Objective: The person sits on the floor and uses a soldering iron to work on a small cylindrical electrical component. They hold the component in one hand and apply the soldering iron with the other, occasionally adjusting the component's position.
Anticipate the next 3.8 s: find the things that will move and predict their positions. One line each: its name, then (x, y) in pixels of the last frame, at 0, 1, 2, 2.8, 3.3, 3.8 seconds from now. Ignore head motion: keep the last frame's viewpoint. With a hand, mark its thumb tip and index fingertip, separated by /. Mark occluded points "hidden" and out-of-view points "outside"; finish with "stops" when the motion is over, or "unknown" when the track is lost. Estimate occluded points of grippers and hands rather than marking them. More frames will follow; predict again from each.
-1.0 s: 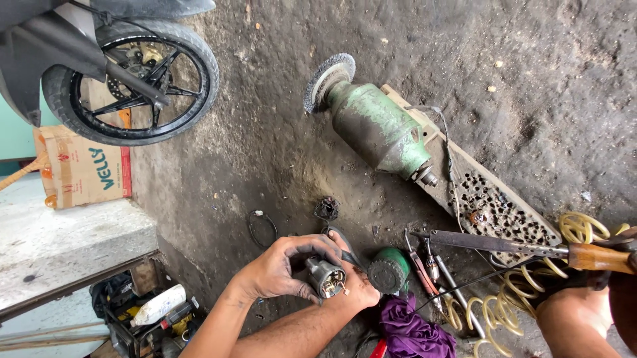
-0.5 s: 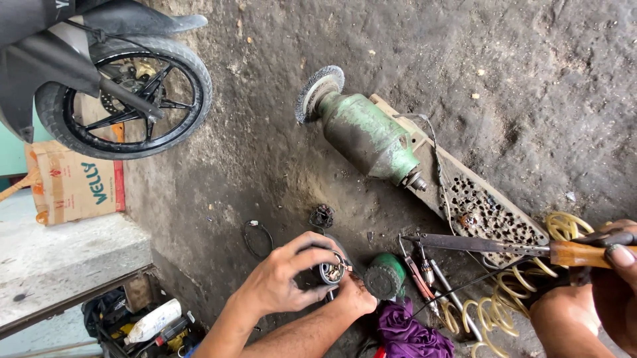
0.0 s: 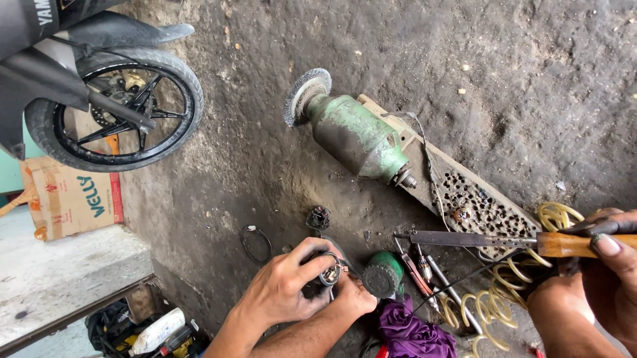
small cylindrical metal motor component: (322, 271) (328, 280) (326, 274) (329, 287) (311, 272) (302, 274)
soldering iron with wooden handle: (527, 243) (514, 243) (515, 241) (512, 241) (520, 241) (520, 238)
left hand: (331, 284)/(336, 265) (323, 292)/(335, 261) (327, 289)/(333, 269) (335, 300)/(338, 269) (312, 288)/(319, 250) (308, 297)/(294, 261)
right hand: (606, 245)/(600, 227) (580, 244)/(578, 234) (579, 240)/(578, 233) (574, 244)/(573, 231) (583, 241)/(584, 231) (591, 238)/(594, 222)

